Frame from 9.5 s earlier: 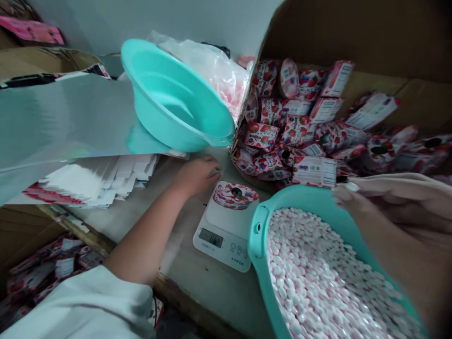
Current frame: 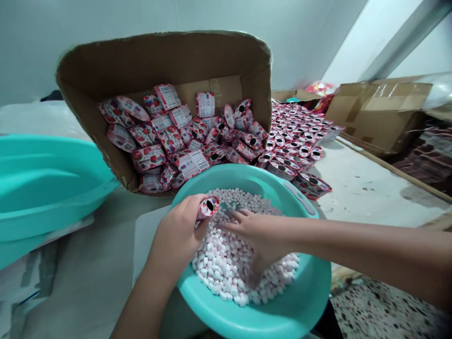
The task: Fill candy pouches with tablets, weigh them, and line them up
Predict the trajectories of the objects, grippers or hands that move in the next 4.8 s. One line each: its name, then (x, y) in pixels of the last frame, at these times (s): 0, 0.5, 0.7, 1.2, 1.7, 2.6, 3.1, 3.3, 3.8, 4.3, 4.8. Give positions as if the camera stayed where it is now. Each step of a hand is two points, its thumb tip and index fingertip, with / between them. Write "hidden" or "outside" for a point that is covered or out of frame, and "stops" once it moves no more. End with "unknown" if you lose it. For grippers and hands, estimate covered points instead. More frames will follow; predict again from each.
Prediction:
strawberry-print candy pouch: (208, 208) (210, 212) (210, 216) (204, 216) (205, 215) (207, 217) (205, 217) (204, 213) (201, 211) (205, 214) (203, 217)
handful of pale pink tablets: hidden (243, 249) (235, 227) (213, 205) (220, 214) (233, 227) (217, 208) (220, 203) (232, 229) (242, 250) (217, 210)
left hand: (210, 214)/(208, 201) (209, 219)/(213, 204) (210, 223)/(214, 211) (209, 224)/(206, 216) (209, 221)/(210, 208) (208, 222)/(211, 209) (206, 221)/(208, 211) (208, 218)/(206, 205) (206, 216)/(203, 203) (205, 220)/(207, 209) (206, 221)/(207, 211)
right hand: (257, 287)/(217, 223) (249, 277)/(236, 250) (242, 247)/(228, 233) (215, 227)/(211, 208) (260, 260)/(232, 209) (240, 241)/(226, 234) (225, 218)/(214, 212) (223, 213)/(202, 199) (247, 272)/(223, 221) (245, 257)/(236, 253) (209, 221)/(209, 215)

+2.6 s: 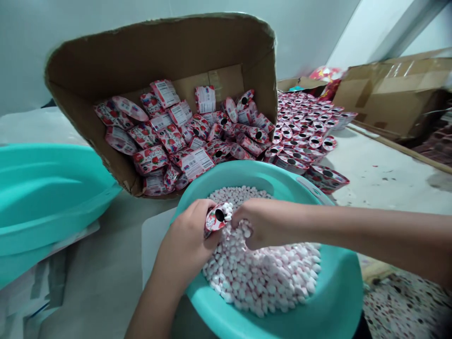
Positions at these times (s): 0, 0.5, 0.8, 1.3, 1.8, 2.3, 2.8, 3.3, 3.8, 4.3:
strawberry-print candy pouch: (216, 219) (213, 219) (212, 215) (209, 213) (214, 217) (212, 220) (208, 214) (209, 217) (211, 215) (213, 216)
handful of pale pink tablets: (244, 229) (226, 210) (230, 205) (244, 232) (255, 253) (227, 212) (232, 204) (235, 207) (242, 198) (246, 203)
left hand: (217, 225)/(219, 211) (215, 224)/(217, 213) (216, 221)/(214, 207) (214, 219)/(211, 205) (214, 223)/(215, 211) (215, 224)/(216, 213) (215, 218)/(210, 204) (217, 219)/(212, 204) stops
right hand: (253, 244)/(237, 236) (236, 221)/(224, 215) (234, 217)/(209, 202) (262, 276)/(232, 222) (260, 261)/(249, 256) (218, 225)/(218, 218) (220, 205)/(222, 214) (225, 203)/(209, 204) (228, 198)/(220, 201) (229, 202)/(223, 209)

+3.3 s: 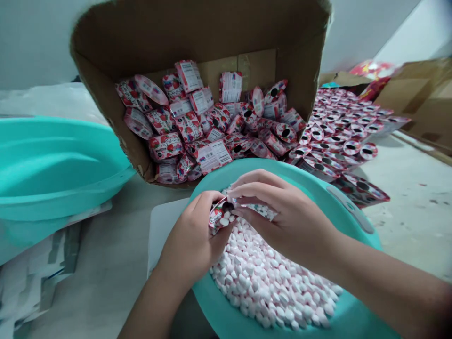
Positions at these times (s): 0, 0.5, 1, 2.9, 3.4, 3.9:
strawberry-print candy pouch: (222, 215) (225, 212) (227, 214) (146, 199) (156, 213) (159, 214)
handful of pale pink tablets: (257, 209) (265, 200) (269, 206) hidden hidden hidden
left hand: (231, 218)/(227, 201) (230, 219)/(228, 200) (227, 222)/(230, 201) (165, 209)/(151, 191) (164, 221)/(162, 196) (152, 208)/(154, 191)
right hand: (244, 203)/(227, 201) (248, 198)/(239, 200) (248, 203)/(240, 209) unknown

